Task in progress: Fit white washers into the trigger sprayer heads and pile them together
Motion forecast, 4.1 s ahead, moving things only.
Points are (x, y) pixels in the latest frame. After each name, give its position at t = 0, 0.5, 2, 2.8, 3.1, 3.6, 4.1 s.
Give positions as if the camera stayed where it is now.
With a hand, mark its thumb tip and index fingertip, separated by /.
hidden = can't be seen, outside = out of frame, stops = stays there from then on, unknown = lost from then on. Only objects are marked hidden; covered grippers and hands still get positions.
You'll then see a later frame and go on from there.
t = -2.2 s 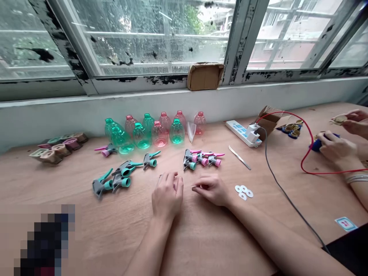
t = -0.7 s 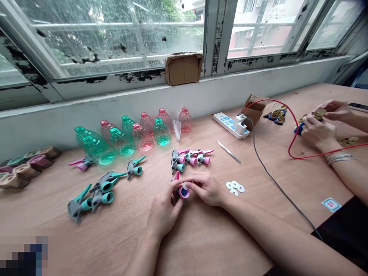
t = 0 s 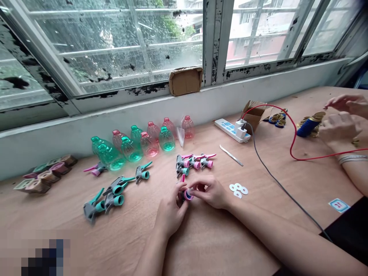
pink and grey trigger sprayer head: (185, 193) (185, 195) (183, 194) (184, 194) (186, 193) (191, 189) (203, 162)
left hand: (187, 200)/(188, 186) (187, 200)/(188, 192) (188, 200)/(191, 193) (188, 200)/(190, 191) (188, 199)/(188, 188) (184, 195)/(181, 185) (184, 192)/(182, 185)
right hand: (189, 194)/(186, 190) (189, 194)/(189, 193) (190, 195)/(187, 197) (191, 196)/(188, 196) (191, 202)/(185, 188) (194, 196)/(189, 186) (201, 164)/(199, 157)

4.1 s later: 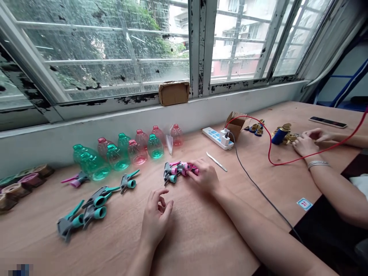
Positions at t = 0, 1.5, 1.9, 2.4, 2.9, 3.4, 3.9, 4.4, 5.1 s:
teal and grey trigger sprayer head: (128, 182) (140, 190) (165, 198) (169, 200) (172, 203) stops
left hand: (171, 200)/(169, 193) (141, 197)/(147, 181) (168, 206)/(174, 194) (173, 207)/(176, 196) (173, 209)/(179, 198) (173, 209)/(178, 196) (173, 209)/(178, 198) (176, 209)/(179, 201) (176, 208)/(179, 201)
right hand: (188, 171)/(186, 164) (202, 185)/(202, 186) (174, 200)/(177, 202) (176, 201)/(175, 197) (176, 200)/(176, 199) (176, 199)/(175, 199) (176, 204)/(176, 198) (175, 206)/(175, 201) (174, 206)/(174, 199)

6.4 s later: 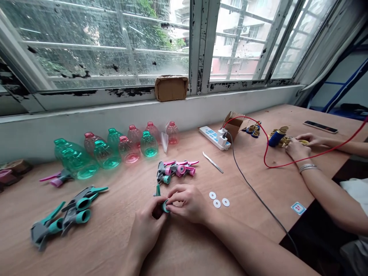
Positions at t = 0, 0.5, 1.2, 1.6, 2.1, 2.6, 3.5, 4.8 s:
teal and grey trigger sprayer head: (162, 205) (162, 205) (165, 206) (165, 208) (175, 187) (181, 177) (183, 177) (188, 192)
white washer: (166, 206) (166, 206) (167, 206) (168, 208) (180, 189) (184, 178) (186, 175) hidden
left hand: (167, 210)/(169, 203) (167, 211)/(168, 203) (167, 211)/(164, 195) (167, 212)/(165, 196) (157, 204)/(151, 195) (159, 204)/(154, 196) (162, 203)/(157, 196) (166, 204)/(165, 197)
right hand: (167, 207)/(165, 208) (168, 207)/(164, 207) (166, 218)/(159, 198) (167, 219)/(159, 205) (182, 195)/(175, 188) (187, 183)/(182, 183) (187, 180)/(185, 171) (215, 195)/(214, 193)

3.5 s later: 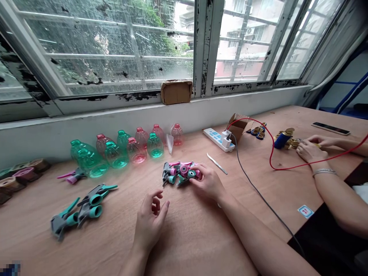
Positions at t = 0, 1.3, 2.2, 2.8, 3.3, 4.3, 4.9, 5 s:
teal and grey trigger sprayer head: (187, 176) (192, 191) (185, 179) stops
teal and grey trigger sprayer head: (96, 194) (96, 194) (96, 194) (96, 194) (96, 194) (95, 198) (144, 199) (168, 210)
white washer: (217, 195) (217, 195) hidden hidden (218, 196) (206, 191) (197, 201) (196, 206)
left hand: (167, 200)/(163, 194) (172, 201)/(170, 195) (174, 204)/(173, 200) (174, 204)/(174, 200) (175, 204)/(174, 199) (105, 198)/(97, 190) (152, 198)/(148, 191) (176, 209)/(173, 202)
right hand: (192, 179)/(189, 171) (219, 194)/(218, 193) (189, 179)/(189, 182) (187, 182)/(188, 172) (215, 194)/(217, 192) (206, 196)/(205, 197) (195, 202)/(197, 200) (196, 210)/(200, 205)

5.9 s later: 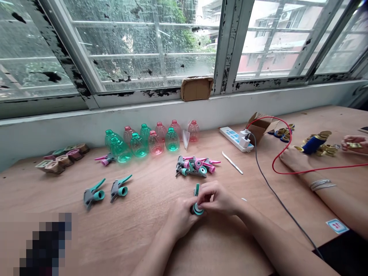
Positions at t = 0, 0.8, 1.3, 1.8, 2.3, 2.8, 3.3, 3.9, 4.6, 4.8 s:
teal and grey trigger sprayer head: (195, 206) (189, 205) (189, 203) (188, 204) (189, 204) (188, 202) (188, 202) (192, 203) (211, 164) (210, 165)
white washer: (198, 207) (193, 206) (193, 205) (193, 205) (193, 204) (192, 203) (192, 202) (197, 204) hidden hidden
left hand: (203, 213)/(204, 214) (195, 206)/(191, 210) (197, 207)/(197, 211) (196, 207)/(197, 210) (197, 207)/(195, 213) (194, 206)/(196, 210) (194, 207)/(193, 213) (196, 210)/(199, 200) (195, 203)/(194, 187) (196, 203)/(194, 188)
right hand: (199, 208)/(198, 208) (196, 206)/(196, 207) (196, 205)/(195, 207) (196, 204)/(196, 207) (195, 206)/(197, 210) (199, 204)/(195, 207) (198, 207)/(195, 208) (197, 211)/(191, 202) (215, 167)/(216, 162) (214, 169)/(214, 162)

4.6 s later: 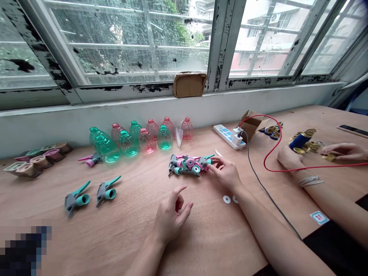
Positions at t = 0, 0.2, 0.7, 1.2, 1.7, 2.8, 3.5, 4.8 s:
teal and grey trigger sprayer head: (106, 192) (106, 192) (106, 192) (106, 192) (123, 187) (148, 188) stops
white washer: (227, 199) (227, 199) (227, 199) (221, 200) (199, 201) (176, 189) (179, 192) (179, 192)
left hand: (188, 203)/(187, 187) (189, 203)/(187, 188) (186, 199)/(186, 190) (170, 189)/(170, 185) (138, 188)/(137, 185) (176, 189)/(178, 190) (178, 193)/(181, 189) (179, 193)/(181, 193)
right hand: (208, 165)/(209, 160) (207, 168)/(207, 161) (228, 198)/(228, 194) (224, 202)/(224, 201) (197, 203)/(203, 202) (175, 191)/(180, 192) (179, 193)/(179, 193) (179, 194)/(182, 196)

